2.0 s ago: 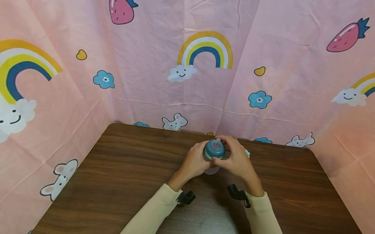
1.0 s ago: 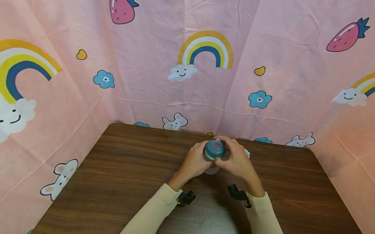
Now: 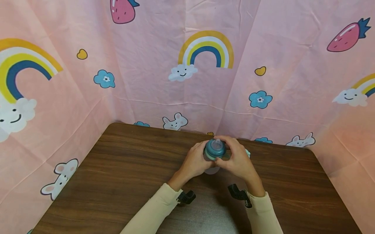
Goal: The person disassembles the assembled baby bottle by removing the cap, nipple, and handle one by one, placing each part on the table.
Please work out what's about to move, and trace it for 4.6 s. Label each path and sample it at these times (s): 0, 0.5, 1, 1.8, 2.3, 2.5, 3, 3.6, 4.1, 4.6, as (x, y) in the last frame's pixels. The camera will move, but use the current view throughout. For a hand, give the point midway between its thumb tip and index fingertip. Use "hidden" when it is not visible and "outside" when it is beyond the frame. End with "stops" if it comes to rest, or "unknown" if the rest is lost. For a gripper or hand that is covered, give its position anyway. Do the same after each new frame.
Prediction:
blue bottle collar with clear nipple: (216, 148) (217, 146) (221, 143) (247, 140) (256, 144) (260, 146) (261, 152) (259, 157) stops
right hand: (208, 148) (209, 147) (214, 144) (239, 139) (247, 143) (251, 145) (253, 152) (252, 156) (250, 155) (252, 143)

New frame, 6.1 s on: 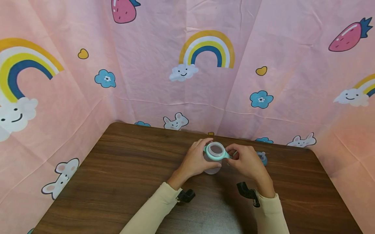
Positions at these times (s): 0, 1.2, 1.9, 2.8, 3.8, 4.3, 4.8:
mint green bottle handle ring: (216, 151) (216, 150) (217, 150) (217, 149) (232, 139) (235, 137) (229, 141)
right hand: (219, 156) (220, 154) (221, 155) (222, 153) (235, 147) (236, 146) (230, 151)

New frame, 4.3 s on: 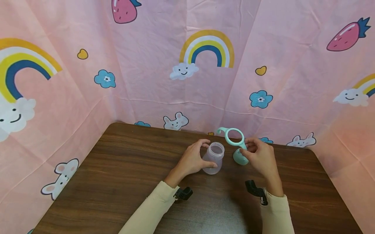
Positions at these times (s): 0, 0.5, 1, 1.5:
mint green bottle handle ring: (235, 136) (229, 141) (228, 144) (227, 146)
right hand: (237, 146) (230, 151) (227, 154) (224, 156)

